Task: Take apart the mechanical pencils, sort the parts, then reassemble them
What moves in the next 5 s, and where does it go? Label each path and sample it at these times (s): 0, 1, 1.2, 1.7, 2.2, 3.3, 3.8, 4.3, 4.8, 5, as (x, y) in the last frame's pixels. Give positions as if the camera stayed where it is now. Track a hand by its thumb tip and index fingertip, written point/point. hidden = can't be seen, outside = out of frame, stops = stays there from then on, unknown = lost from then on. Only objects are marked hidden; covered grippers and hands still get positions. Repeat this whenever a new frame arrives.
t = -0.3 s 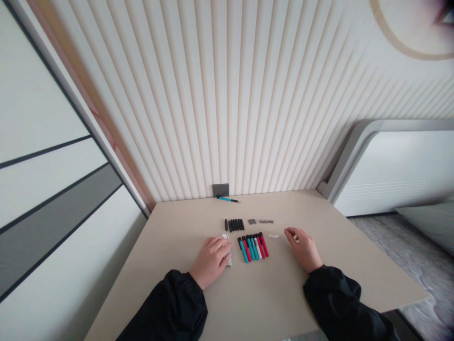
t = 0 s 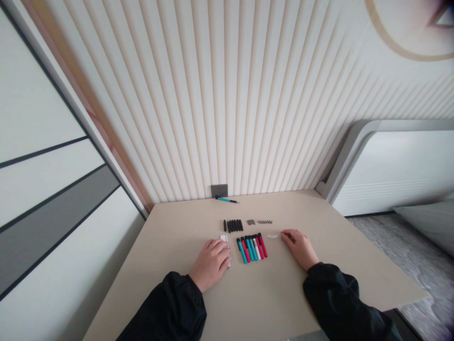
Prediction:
teal mechanical pencil barrel: (224, 200) (224, 200) (224, 200) (224, 200) (224, 200) (228, 224) (229, 243) stops
black pencil grip section: hidden hidden hidden hidden hidden (237, 223) (236, 243) stops
left hand: (229, 258)/(234, 254) (229, 257)/(234, 254) (229, 257)/(234, 254) (227, 252)/(232, 247) (224, 232)/(226, 223) (222, 239)/(229, 229) (222, 246)/(230, 239) stops
right hand: (283, 234)/(281, 236) (281, 237)/(277, 229) (281, 237)/(277, 228) (264, 211)/(259, 210) (236, 205)/(231, 205) (242, 225)/(238, 224) (244, 240)/(241, 247) (241, 245)/(238, 245) (242, 242)/(240, 244) (243, 241)/(238, 243)

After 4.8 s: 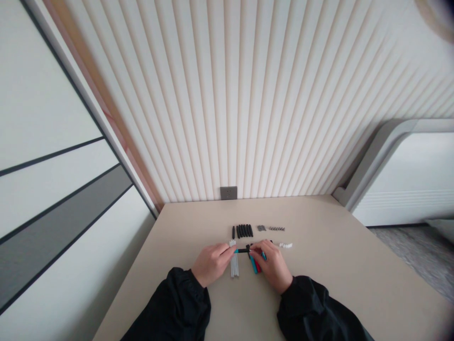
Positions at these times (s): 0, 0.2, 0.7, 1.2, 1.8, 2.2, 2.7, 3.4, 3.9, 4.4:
metal pencil tip cone: hidden hidden hidden (262, 252) (301, 231) (290, 228) (285, 228) stops
right hand: (252, 251)/(250, 252) (254, 249)/(248, 251) (253, 250)/(249, 251) (255, 249)/(251, 248) (293, 228)/(289, 226) (288, 230)/(287, 229) (286, 230)/(284, 224) (250, 249)/(246, 244) (251, 252)/(246, 251) (250, 254)/(247, 250)

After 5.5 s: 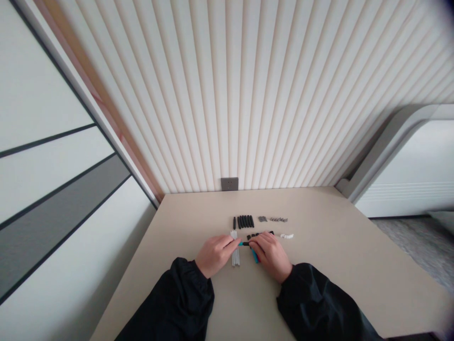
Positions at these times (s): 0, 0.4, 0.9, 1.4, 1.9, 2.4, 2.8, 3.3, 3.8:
teal mechanical pencil barrel: (240, 244) (240, 244) (229, 238) hidden hidden hidden hidden hidden hidden
black pencil grip section: (246, 243) (250, 244) (257, 237) (254, 240) (259, 236) (258, 234) (229, 221) (232, 225) (233, 224)
thin white inner tube: hidden hidden (241, 237) (239, 239) (235, 230) (223, 224) (221, 222) (221, 221) (225, 222)
left hand: (236, 245)/(240, 241) (236, 246)/(240, 241) (228, 241)/(242, 234) (232, 240)/(232, 241) (227, 236)/(229, 237) (220, 230)/(221, 233) (216, 228)/(217, 231) (217, 229)/(219, 232) (222, 228)/(224, 231)
right hand: (251, 245)/(249, 244) (251, 246)/(251, 245) (256, 240)/(252, 238) (253, 243)/(250, 239) (258, 238)/(255, 235) (255, 235)/(251, 230) (230, 228)/(230, 228) (245, 227)/(242, 228) (236, 238)/(228, 233)

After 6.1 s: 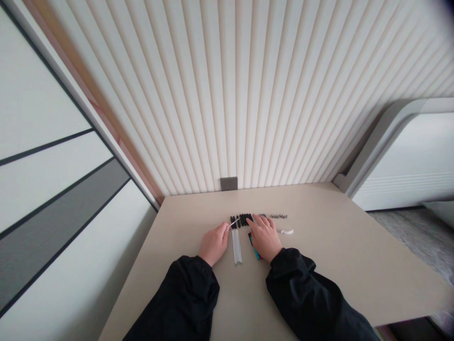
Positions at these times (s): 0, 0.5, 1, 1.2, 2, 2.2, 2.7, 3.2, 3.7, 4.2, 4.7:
thin white inner tube: (233, 224) (236, 222) (236, 223) (236, 223) (238, 229) (238, 229) (236, 228) (236, 229) (237, 229) (237, 229) (241, 232)
right hand: (254, 231)/(247, 219) (253, 231)/(246, 220) (251, 232)/(241, 222) (250, 232)/(241, 223) (246, 229)/(243, 229) (247, 231)/(245, 232) (263, 216)/(263, 219) (260, 216)/(262, 219) (260, 218)/(261, 219) (254, 218)/(252, 219) (253, 233)/(253, 237)

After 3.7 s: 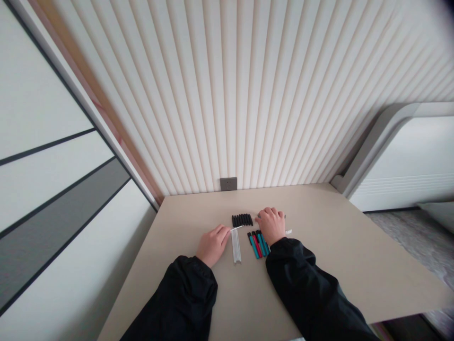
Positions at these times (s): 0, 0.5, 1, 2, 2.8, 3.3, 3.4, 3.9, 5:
thin white inner tube: (236, 228) (237, 228) (240, 232) (241, 244) (241, 239) (239, 242) (239, 243) (239, 243) hidden
left hand: (230, 233)/(231, 234) (230, 233)/(231, 234) (230, 234)/(232, 231) (237, 245)/(239, 241) (235, 241)/(236, 235) (235, 241)/(237, 235) (236, 241)/(237, 235) (236, 241)/(237, 234) (235, 241)/(237, 238)
right hand: (259, 218)/(261, 219) (253, 217)/(251, 218) (253, 233)/(252, 237) (246, 258)/(248, 264) (246, 262)/(240, 257) (244, 263)/(237, 257) (245, 263)/(237, 257) (245, 263)/(237, 256) (243, 263)/(234, 255)

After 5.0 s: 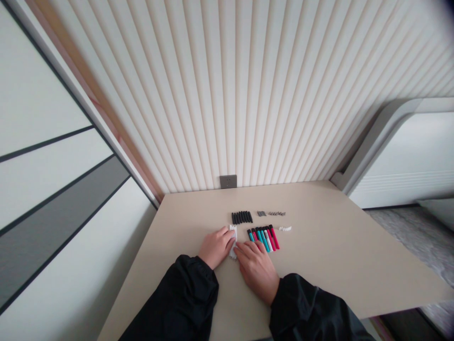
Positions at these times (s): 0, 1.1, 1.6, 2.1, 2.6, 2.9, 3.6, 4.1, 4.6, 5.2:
teal mechanical pencil barrel: hidden (231, 237) (240, 230) (242, 234) (242, 233) (243, 233) (260, 231) (247, 237) (249, 241) (249, 241)
left hand: (234, 238)/(236, 235) (228, 234)/(234, 229) (234, 233)/(237, 224) (242, 241)/(244, 234) (242, 242)/(245, 231) (242, 241)/(245, 231) (235, 234)/(238, 227) (237, 235)/(239, 228) (238, 237)/(239, 224) (250, 252)/(255, 246)
right hand: (241, 259)/(233, 252) (236, 246)/(233, 234) (250, 229)/(246, 226) (251, 228)/(251, 219) (248, 230)/(245, 225) (250, 228)/(246, 223) (253, 229)/(252, 224) (247, 239)/(244, 233) (245, 237)/(241, 233) (277, 237)/(274, 236)

